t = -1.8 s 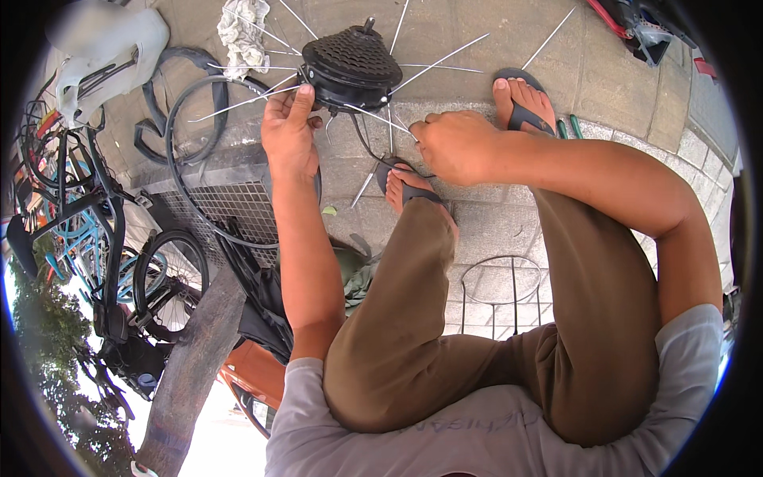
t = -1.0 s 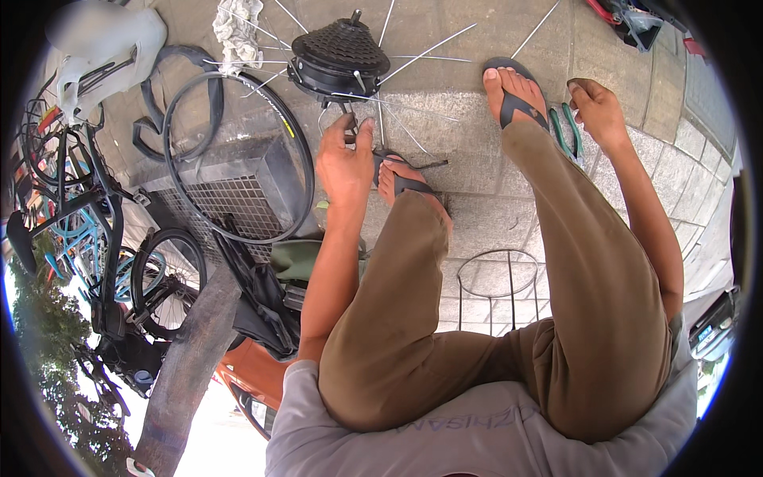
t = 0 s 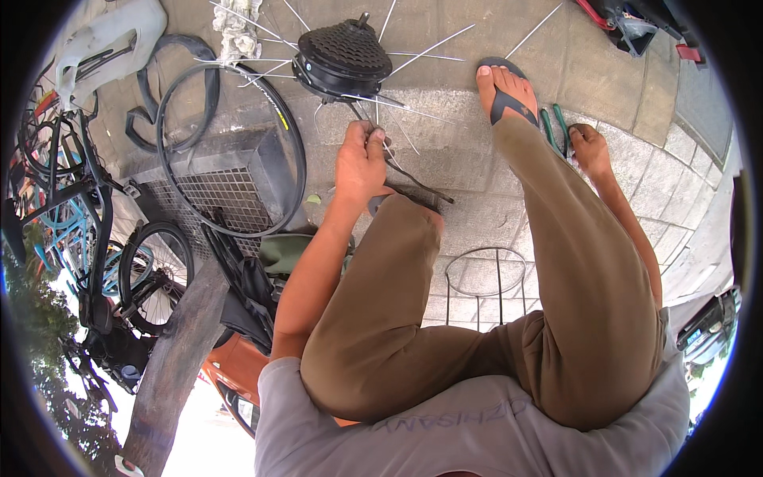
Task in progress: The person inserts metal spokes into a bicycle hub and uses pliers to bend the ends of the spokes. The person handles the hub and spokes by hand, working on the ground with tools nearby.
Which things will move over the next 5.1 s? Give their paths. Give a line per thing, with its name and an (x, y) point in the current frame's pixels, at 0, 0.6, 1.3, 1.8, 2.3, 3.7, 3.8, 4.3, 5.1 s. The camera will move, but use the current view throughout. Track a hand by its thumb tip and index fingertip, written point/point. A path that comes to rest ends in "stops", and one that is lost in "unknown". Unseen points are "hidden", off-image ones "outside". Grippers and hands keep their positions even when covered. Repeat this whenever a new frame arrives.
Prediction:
black bicycle hub motor: (341, 61) (341, 61) (341, 61) (341, 61) (341, 61) (354, 61) (355, 62) (369, 62) (377, 64)
metal spoke: (399, 107) (420, 162) (408, 143) (404, 139) (398, 104) stops
metal spoke: hidden hidden hidden hidden (587, 87) (387, 76) (385, 74) (377, 67) (369, 56)
left hand: (378, 133)/(375, 133) (431, 145)/(438, 154) (441, 148)/(442, 161) (443, 145)/(445, 156) (446, 155)/(444, 148) (328, 35)/(313, 28) (327, 32)/(325, 26) (334, 38)/(340, 32) (337, 36)/(343, 32)
right hand: (573, 128)/(570, 131) (496, 75)/(503, 68) (484, 66)/(493, 61) (488, 79)/(494, 76) (601, 140)/(596, 132) (441, 62)/(439, 66) (439, 55)/(435, 60) (413, 32)/(415, 39) (394, 16)/(400, 21)

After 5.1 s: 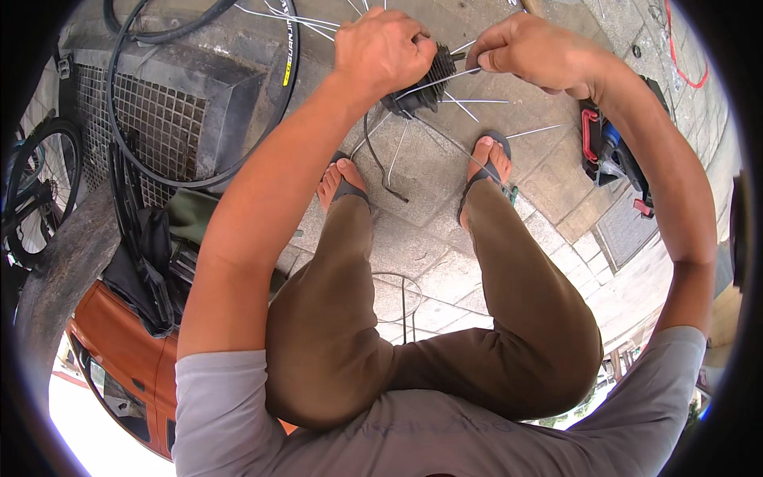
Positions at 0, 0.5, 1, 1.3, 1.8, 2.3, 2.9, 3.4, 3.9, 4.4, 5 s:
black bicycle hub motor: (420, 83) (424, 79) (427, 77) (432, 81) (429, 81) (432, 83) (435, 85) (432, 78) (420, 66) stops
metal spoke: (439, 81) (451, 97) (456, 73) (460, 85) (456, 84) (460, 77) (446, 91) (450, 84) (399, 84) (376, 90) (413, 133)
left hand: (419, 40)/(418, 38) (431, 38)/(424, 36) (432, 27)/(417, 30) (437, 32)/(420, 34) (438, 28)/(421, 31) (438, 30)/(423, 35) (442, 26)/(425, 31) (441, 23)/(424, 27) (406, 16)/(403, 1) (331, 107)/(336, 99) (411, 186)/(401, 184)
right hand: (493, 75)/(484, 76) (499, 92)/(486, 94) (501, 67)/(491, 69) (502, 73)/(490, 78) (502, 80)/(494, 85) (501, 68)/(495, 70) (477, 84)/(476, 92) (499, 83)/(502, 96) (447, 89)/(459, 84) (450, 94)/(461, 84) (466, 73)/(475, 81)

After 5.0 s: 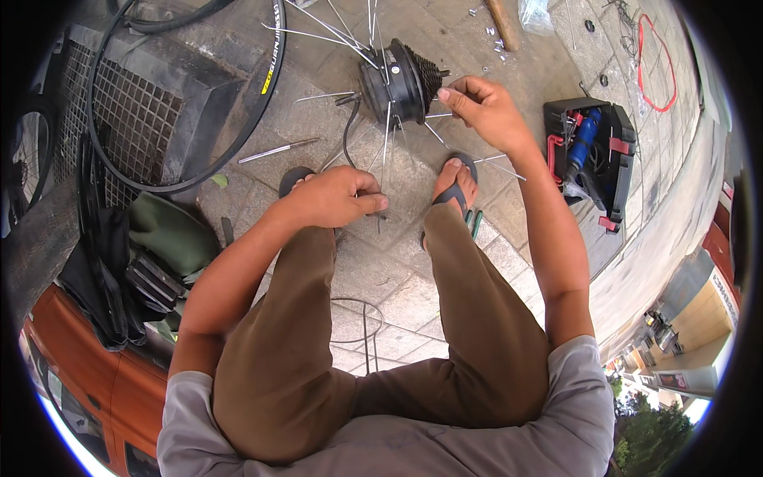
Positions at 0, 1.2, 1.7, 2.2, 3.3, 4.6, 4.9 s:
metal spoke: (385, 153) (383, 174) stops
metal spoke: (490, 157) (490, 157) (490, 157) (490, 157) (490, 157) (534, 153) (419, 208)
right hand: (443, 95)/(449, 105) (629, 329)/(617, 280) (601, 286)/(597, 248) (594, 272)/(593, 234) (556, 180)/(558, 190) (494, 165)/(485, 166) (432, 274)/(421, 251)

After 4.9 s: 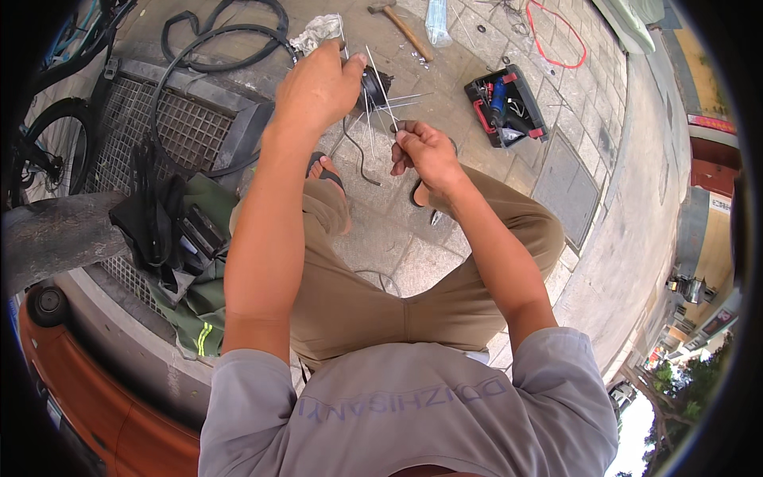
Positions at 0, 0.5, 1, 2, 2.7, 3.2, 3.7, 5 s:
metal spoke: (381, 89) (353, 122) (344, 116) (352, 120) hidden hidden hidden (362, 115)
left hand: (361, 67)/(341, 59) (345, 68)/(327, 57) (321, 19)/(311, 16) (329, 22)/(319, 19) (345, 26)/(324, 20) (351, 26)/(331, 22) (363, 30)/(343, 23) (364, 33)/(347, 25)
right hand: (401, 133)/(395, 133) (354, 144)/(350, 151) (347, 138)/(342, 142) (350, 136)/(347, 141) (316, 116)/(316, 115) (311, 113)/(315, 116) (313, 118)/(323, 124) (327, 135)/(329, 139)

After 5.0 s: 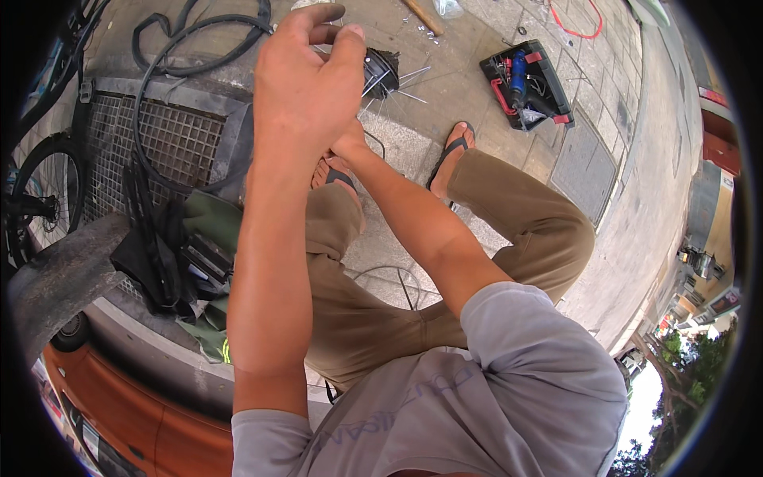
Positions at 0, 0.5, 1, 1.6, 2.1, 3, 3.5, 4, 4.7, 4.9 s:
metal spoke: (368, 105) (361, 95) (343, 106) (412, 200) (405, 197) (405, 197) (405, 197) (405, 197) (405, 197) hidden
bunch of metal spokes: hidden hidden hidden hidden hidden hidden outside (442, 13) (456, 25) (468, 35)
clear plastic spoke bag: (447, 7) (447, 7) (447, 7) (447, 7) (447, 7) outside outside outside stops
left hand: (365, 27)/(339, 13) (356, 33)/(330, 19) (330, 18)/(303, 4) (329, 3)/outside (428, 107)/(421, 73) (431, 88)/(425, 56) (445, 90)/(438, 57) (453, 110)/(447, 75) (472, 160)/(475, 119) (488, 167)/(487, 128)
right hand: (330, 129)/(332, 131) (325, 132)/(324, 136) (320, 155)/(323, 160) (420, 173)/(425, 172) (449, 32)/(450, 32) (445, 14)/(448, 15) (442, 20)/(446, 23) (440, 29)/(446, 35) (455, 40)/(453, 47) (474, 54)/(469, 65)

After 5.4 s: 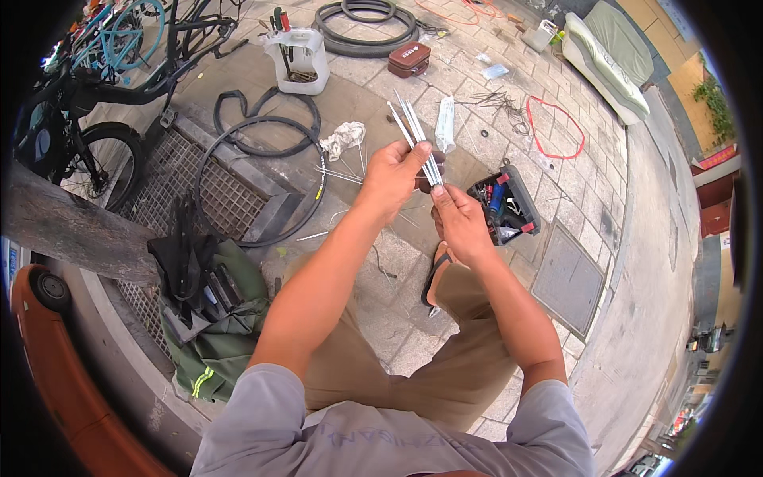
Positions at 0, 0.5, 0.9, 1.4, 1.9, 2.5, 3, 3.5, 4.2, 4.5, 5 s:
bunch of metal spokes: (417, 141) (408, 146) (413, 146) (429, 146) (441, 184) (428, 185) (444, 178) (396, 157) (390, 161) (390, 165) (335, 175)
left hand: (425, 143)/(427, 148) (418, 153)/(423, 155) (414, 151)/(419, 153) (405, 163)/(412, 161) (399, 198)/(410, 188) (382, 183)/(398, 173) (358, 170)/(368, 159) (376, 146)/(387, 148) (396, 154)/(398, 162) (395, 157)/(400, 163) (326, 151)/(338, 151)
right hand: (437, 188)/(427, 201) (425, 189)/(417, 191) (435, 183)/(424, 184) (458, 174)/(449, 182) (460, 178)/(467, 207) (463, 202)/(468, 221) (489, 199)/(498, 219) (418, 196)/(413, 214) (417, 198)/(408, 205) (412, 201)/(403, 200) (415, 221)/(420, 222)

